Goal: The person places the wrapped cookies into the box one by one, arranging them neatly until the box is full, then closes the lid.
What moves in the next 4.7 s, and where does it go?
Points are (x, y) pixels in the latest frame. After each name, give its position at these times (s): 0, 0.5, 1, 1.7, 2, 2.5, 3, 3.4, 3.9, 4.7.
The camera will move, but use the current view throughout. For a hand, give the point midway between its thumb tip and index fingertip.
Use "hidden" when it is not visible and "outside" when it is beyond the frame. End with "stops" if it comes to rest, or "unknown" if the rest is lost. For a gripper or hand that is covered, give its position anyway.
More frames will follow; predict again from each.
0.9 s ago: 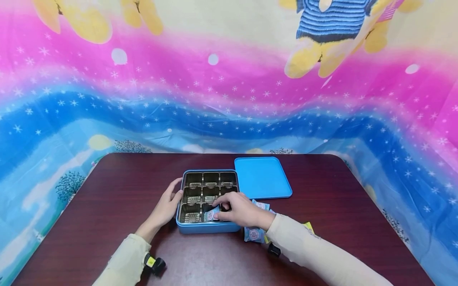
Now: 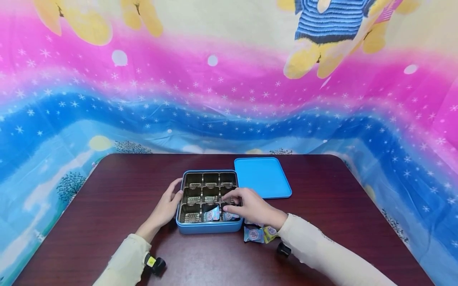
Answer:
right hand: (224, 206) (233, 205) (242, 202) (251, 204) (254, 205) (258, 210) (261, 217) (262, 220) stops

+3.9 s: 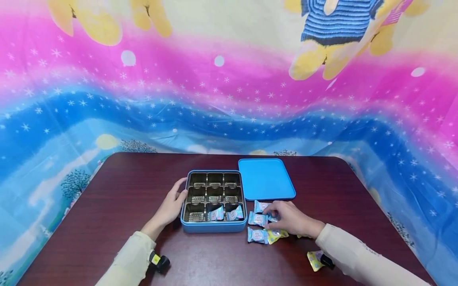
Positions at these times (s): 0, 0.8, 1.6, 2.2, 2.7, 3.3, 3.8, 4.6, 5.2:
blue wrapped cookie: (258, 219) (259, 219) (259, 220) (260, 220) (262, 217) (264, 212) (263, 207) (261, 199) (256, 199)
right hand: (265, 221) (264, 221) (264, 224) (265, 223) (267, 221) (270, 217) (269, 211) (266, 203) (260, 203)

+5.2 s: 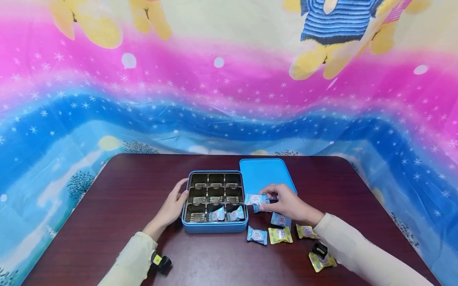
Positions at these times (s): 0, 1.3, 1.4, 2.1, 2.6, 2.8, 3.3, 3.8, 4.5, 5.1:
blue wrapped cookie: (256, 199) (243, 202) (242, 202) (231, 204) (224, 206) (220, 207) (211, 211) (204, 214) (199, 213) (200, 214)
right hand: (260, 203) (247, 205) (246, 205) (236, 207) (228, 209) (224, 211) (216, 213) (208, 216) (202, 214) (199, 215)

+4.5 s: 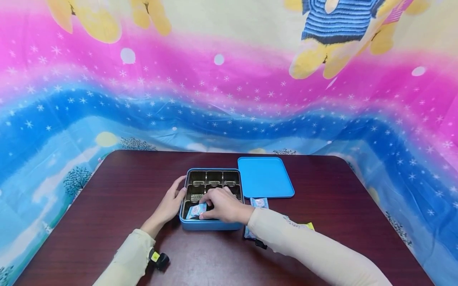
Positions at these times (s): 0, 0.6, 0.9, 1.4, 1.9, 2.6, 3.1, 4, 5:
right hand: (200, 212) (197, 213) (197, 213) (197, 208) (205, 205) (220, 203) (234, 202) (257, 204) (278, 222)

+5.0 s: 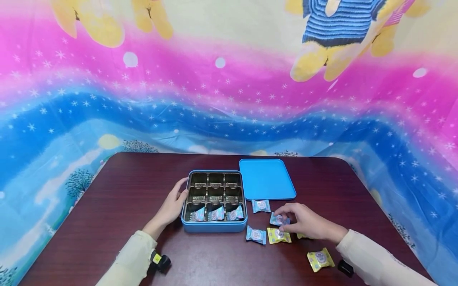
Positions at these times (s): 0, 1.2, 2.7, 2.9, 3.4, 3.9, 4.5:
yellow wrapped cookie: (279, 235) (280, 236) (279, 229) (279, 227) (277, 219) (270, 211) (263, 203)
right hand: (279, 224) (286, 239) (286, 232) (286, 230) (284, 223) (277, 215) (270, 207)

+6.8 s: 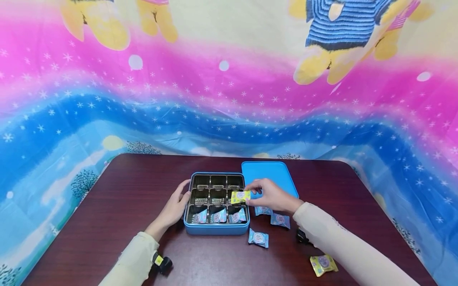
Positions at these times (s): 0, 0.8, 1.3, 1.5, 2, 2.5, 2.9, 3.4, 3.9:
right hand: (246, 198) (240, 198) (238, 199) (237, 200) (236, 200) (237, 195) (240, 194) (246, 198) (254, 202)

